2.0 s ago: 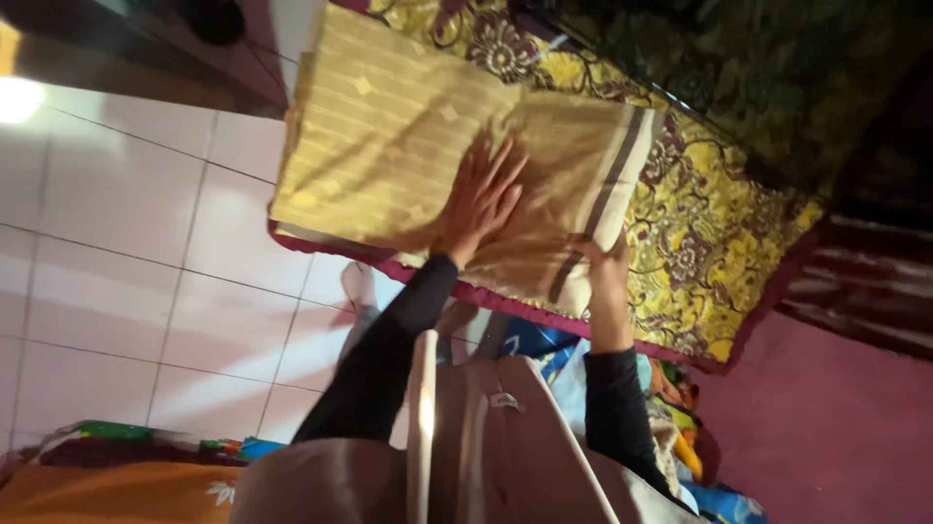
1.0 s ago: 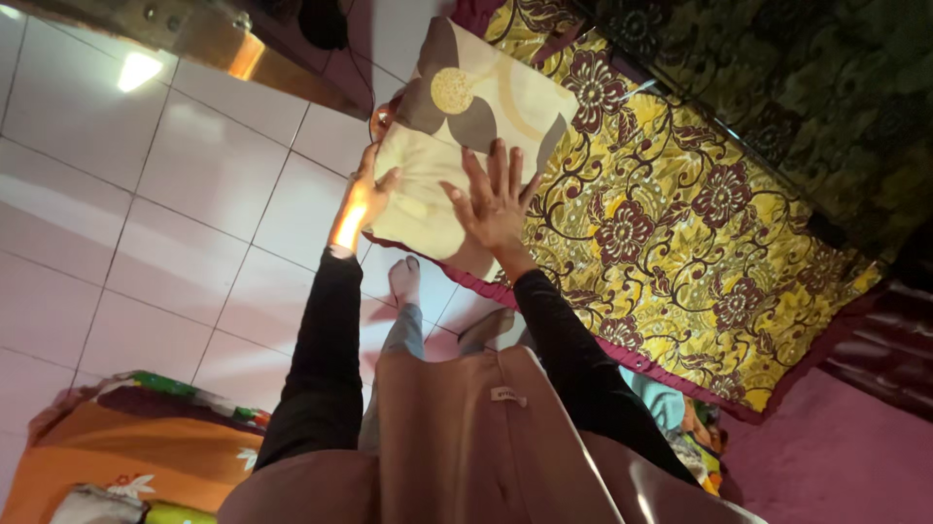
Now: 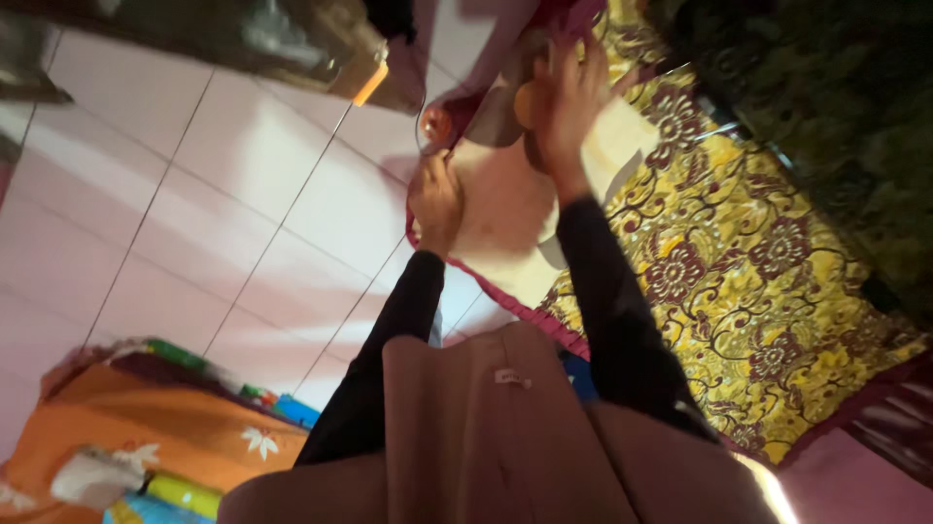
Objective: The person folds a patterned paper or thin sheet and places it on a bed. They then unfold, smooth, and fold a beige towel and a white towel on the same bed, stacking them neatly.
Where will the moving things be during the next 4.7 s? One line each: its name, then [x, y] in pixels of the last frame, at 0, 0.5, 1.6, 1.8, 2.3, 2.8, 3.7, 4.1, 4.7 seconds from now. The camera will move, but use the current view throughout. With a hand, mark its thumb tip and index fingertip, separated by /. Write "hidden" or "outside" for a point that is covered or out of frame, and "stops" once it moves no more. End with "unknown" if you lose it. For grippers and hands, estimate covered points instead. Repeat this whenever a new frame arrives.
folded beige sheet with brown flower pattern: [528, 172] [536, 170] [659, 222] [871, 340] outside outside outside outside outside
left hand: [451, 168]/[442, 157] [532, 119]/[525, 74] [519, 204]/[570, 199] [643, 241]/[712, 244] [782, 381]/[768, 282] outside/[474, 493] outside outside outside
right hand: [542, 64]/[560, 41] [573, 184]/[617, 169] [733, 419]/[714, 353] [898, 510]/[883, 448] outside [838, 523]/[820, 420] outside outside outside

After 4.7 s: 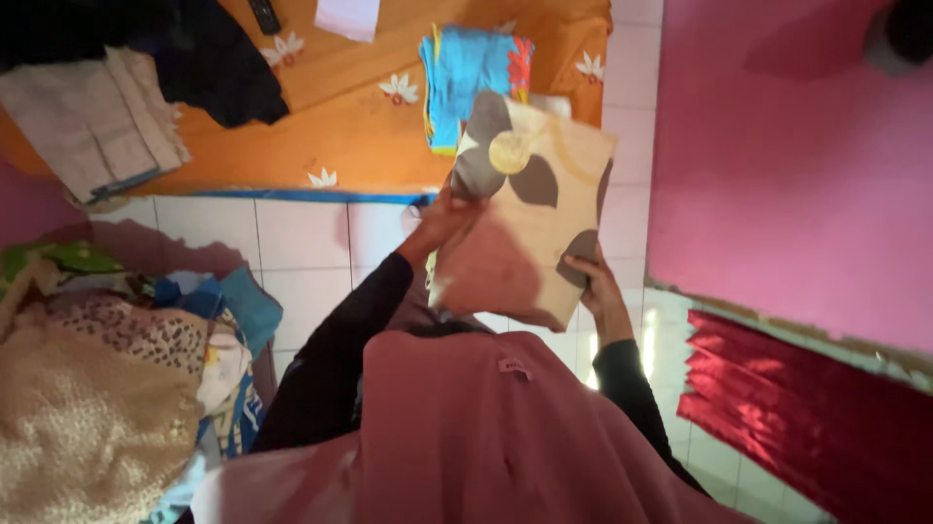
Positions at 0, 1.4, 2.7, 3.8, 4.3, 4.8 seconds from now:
folded beige sheet with brown flower pattern: [523, 211] [482, 83] [478, 98] [488, 76] stops
left hand: [485, 202]/[469, 164] [452, 101]/[428, 85] [466, 93]/[461, 65] [576, 167]/[596, 124] [594, 226]/[631, 208] [503, 322]/[542, 339]
right hand: [569, 260]/[582, 232] [511, 109]/[539, 103] [478, 144]/[491, 123] [597, 183]/[631, 161] [596, 266]/[631, 279] [506, 347]/[525, 378]

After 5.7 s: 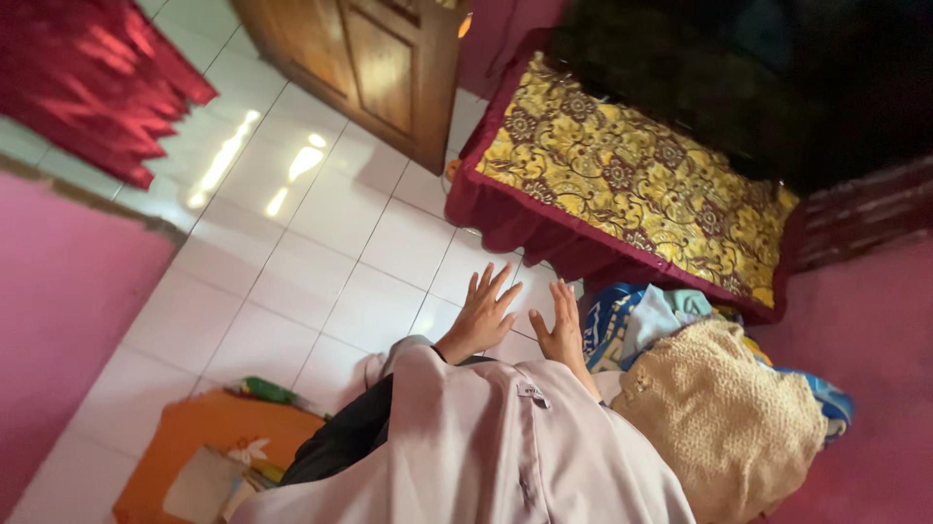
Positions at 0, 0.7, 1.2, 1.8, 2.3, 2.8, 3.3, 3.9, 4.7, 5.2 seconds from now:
beige towel with leopard-print trim: [722, 419] [722, 419] [722, 419] [722, 419] [727, 419] [728, 413] [781, 409] [826, 360] [852, 202] [867, 65]
left hand: [513, 318]/[519, 285] [511, 308]/[534, 291] [580, 389]/[611, 387] [684, 429]/[722, 422] [742, 394]/[780, 393] [747, 384]/[789, 374] [803, 422]/[846, 420] [895, 338]/[911, 312] [723, 186]/[741, 169] outside
right hand: [530, 313]/[552, 285] [539, 332]/[569, 324] [587, 424]/[609, 428] [704, 452]/[726, 452] [764, 406]/[797, 412] [760, 395]/[766, 410] [853, 410]/[880, 430] outside outside outside

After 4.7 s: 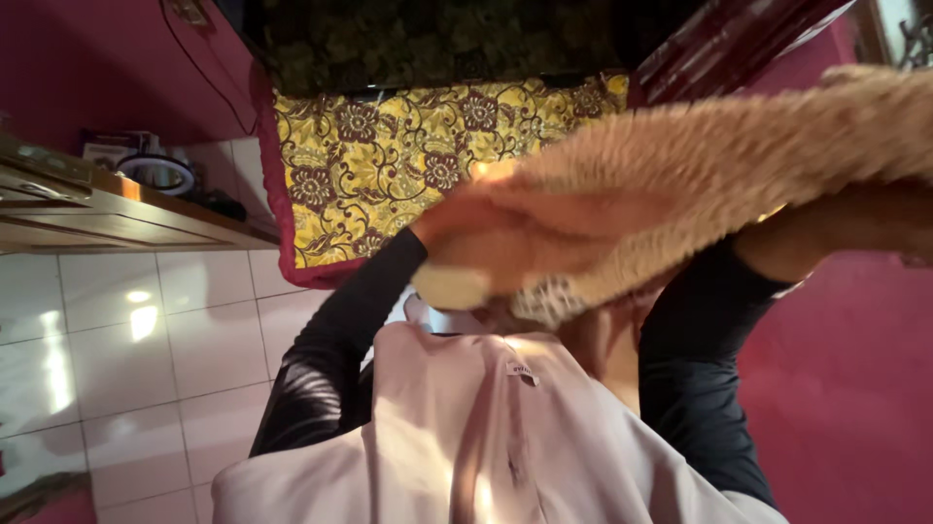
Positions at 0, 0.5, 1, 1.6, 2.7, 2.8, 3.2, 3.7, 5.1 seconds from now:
beige towel with leopard-print trim: [641, 196] [575, 55] [469, 155] [468, 169] [455, 184] [454, 174] [457, 170] [470, 151] [510, 26]
left hand: [517, 228]/[526, 193] [414, 13]/outside [460, 209]/[463, 191] [465, 180]/[466, 159] [502, 169]/[512, 135] [506, 152]/[520, 112] [507, 122]/[513, 107] [522, 80]/[516, 55] [223, 50]/outside
right hand: [891, 105]/[894, 113] outside [602, 132]/[598, 115] [525, 172]/[524, 163] [540, 145]/[545, 138] [525, 150]/[527, 135] [522, 133]/[527, 106] [559, 69]/[562, 54] outside

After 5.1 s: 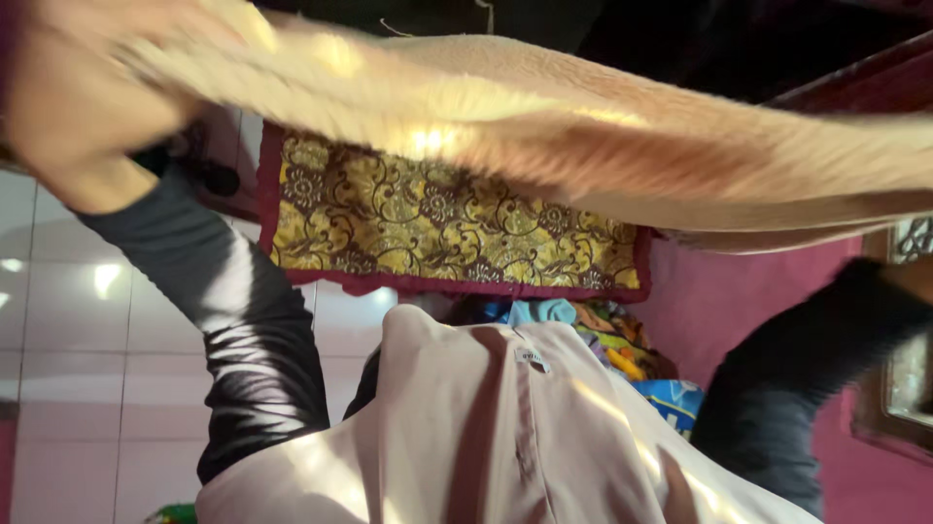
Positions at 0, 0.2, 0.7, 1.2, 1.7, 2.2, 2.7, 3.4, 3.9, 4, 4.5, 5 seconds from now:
beige towel with leopard-print trim: [525, 124] [429, 161] [421, 195] [410, 201] [397, 187] [413, 185] [424, 190] [433, 192] [436, 196] [436, 197] [442, 211] [434, 213]
left hand: [209, 107]/[196, 44] [308, 209]/[312, 176] [348, 270]/[347, 259] [333, 262]/[335, 254] [296, 237]/[298, 222] [304, 226]/[312, 201] [300, 268]/[293, 265] [328, 219]/[339, 208] [329, 228]/[336, 218] [324, 231]/[331, 225] [349, 152]/[357, 142] [319, 166]/[322, 159]
right hand: [823, 183]/[826, 149] [651, 231]/[638, 209] [539, 275]/[538, 254] [497, 221]/[493, 208] [371, 198]/[370, 189] [328, 153]/[316, 129] [326, 135]/[312, 114] [389, 199]/[385, 176] [402, 197]/[397, 184] [401, 207]/[393, 195] [407, 160]/[406, 143] [420, 173]/[430, 160]

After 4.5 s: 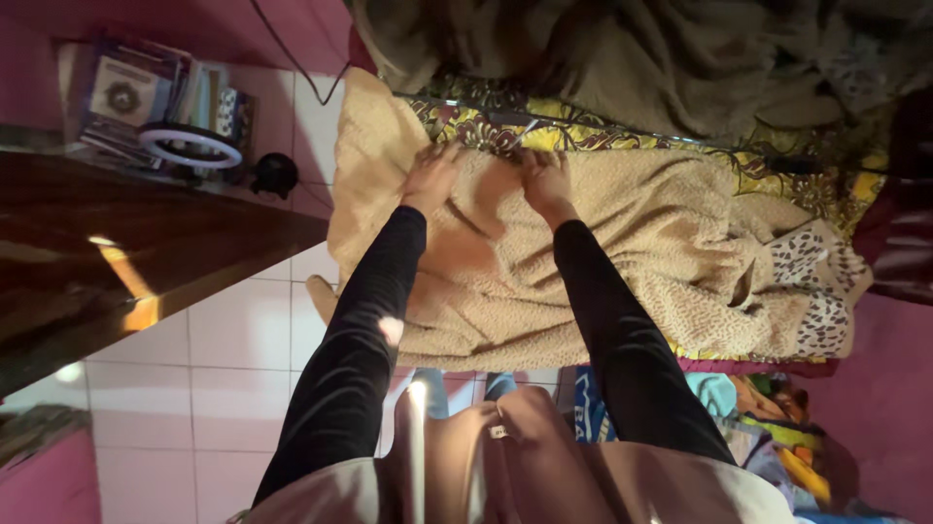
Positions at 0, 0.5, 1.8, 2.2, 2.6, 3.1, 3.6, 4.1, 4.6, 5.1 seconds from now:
beige towel with leopard-print trim: [576, 255] [571, 267] [570, 245] [588, 245] [577, 251] [581, 249] [601, 250] [608, 247] [594, 244] [630, 246]
left hand: [452, 167]/[462, 151] [411, 186]/[413, 172] [449, 217]/[443, 184] [601, 277]/[615, 257] [627, 310]/[643, 289] [656, 329]/[683, 318] [762, 351]/[777, 348] [743, 238]/[754, 202] [754, 221]/[763, 186] [850, 258]/[838, 244]
right hand: [528, 174]/[527, 149] [563, 216]/[571, 189] [630, 240]/[647, 225] [705, 231]/[712, 218] [735, 212]/[776, 182] [743, 221]/[743, 196] [893, 232]/[924, 214] outside [836, 256]/[862, 263] [821, 274]/[846, 260]

